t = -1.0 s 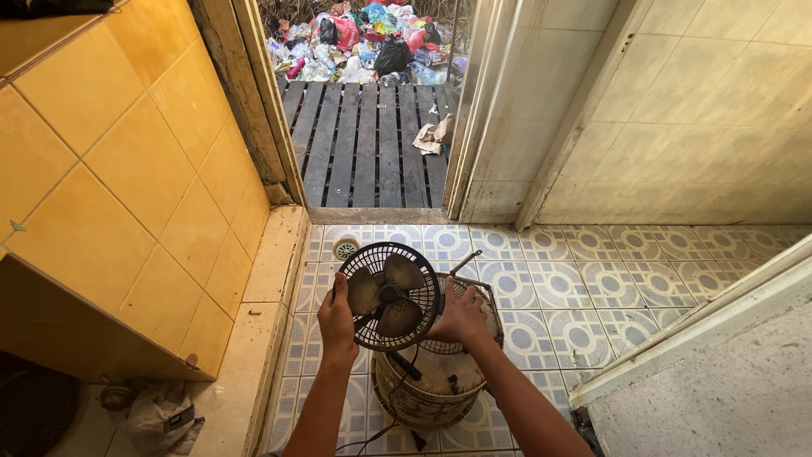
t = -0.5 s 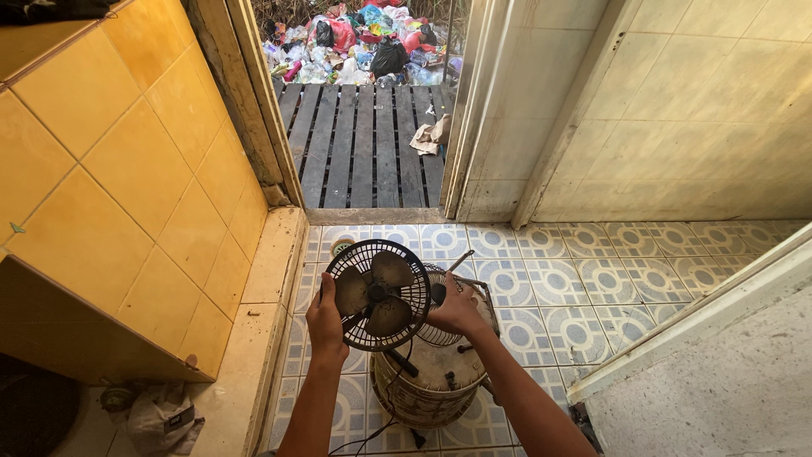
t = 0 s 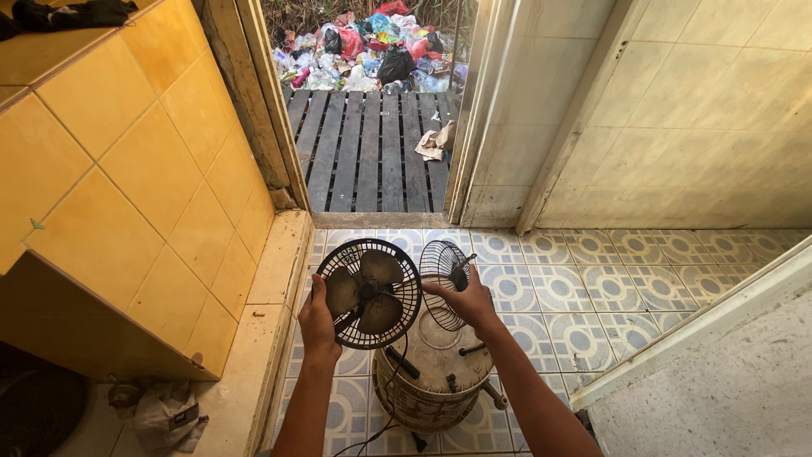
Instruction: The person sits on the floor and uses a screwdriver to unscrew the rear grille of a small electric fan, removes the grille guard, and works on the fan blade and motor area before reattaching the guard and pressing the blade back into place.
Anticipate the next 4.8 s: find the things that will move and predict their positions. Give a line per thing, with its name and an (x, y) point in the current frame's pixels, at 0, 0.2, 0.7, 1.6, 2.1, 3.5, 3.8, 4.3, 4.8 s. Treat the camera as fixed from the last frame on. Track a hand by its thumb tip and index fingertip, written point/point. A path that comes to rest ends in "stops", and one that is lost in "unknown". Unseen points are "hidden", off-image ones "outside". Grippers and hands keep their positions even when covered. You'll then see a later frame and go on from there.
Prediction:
small black electric fan: (368, 293) (373, 296) (408, 310) (411, 310) (417, 311) (408, 325) (403, 322) (410, 319) (405, 314)
round black wire fan guard: (445, 284) (453, 273) (443, 296) (422, 305) (427, 307) (411, 322) (404, 320) (411, 318) (406, 312)
left hand: (313, 275)/(331, 275) (323, 277)/(338, 278) (365, 283)/(366, 280) (373, 281)/(389, 273) (378, 283)/(394, 275) (401, 315)/(383, 282) (390, 312)/(375, 283) stops
right hand: (425, 289)/(474, 266) (431, 282)/(484, 255) (408, 340)/(466, 266) (398, 348)/(447, 272) (399, 347)/(453, 279) (443, 305)/(464, 289) (444, 299)/(446, 292) (454, 295)/(438, 292) (444, 304)/(436, 301)

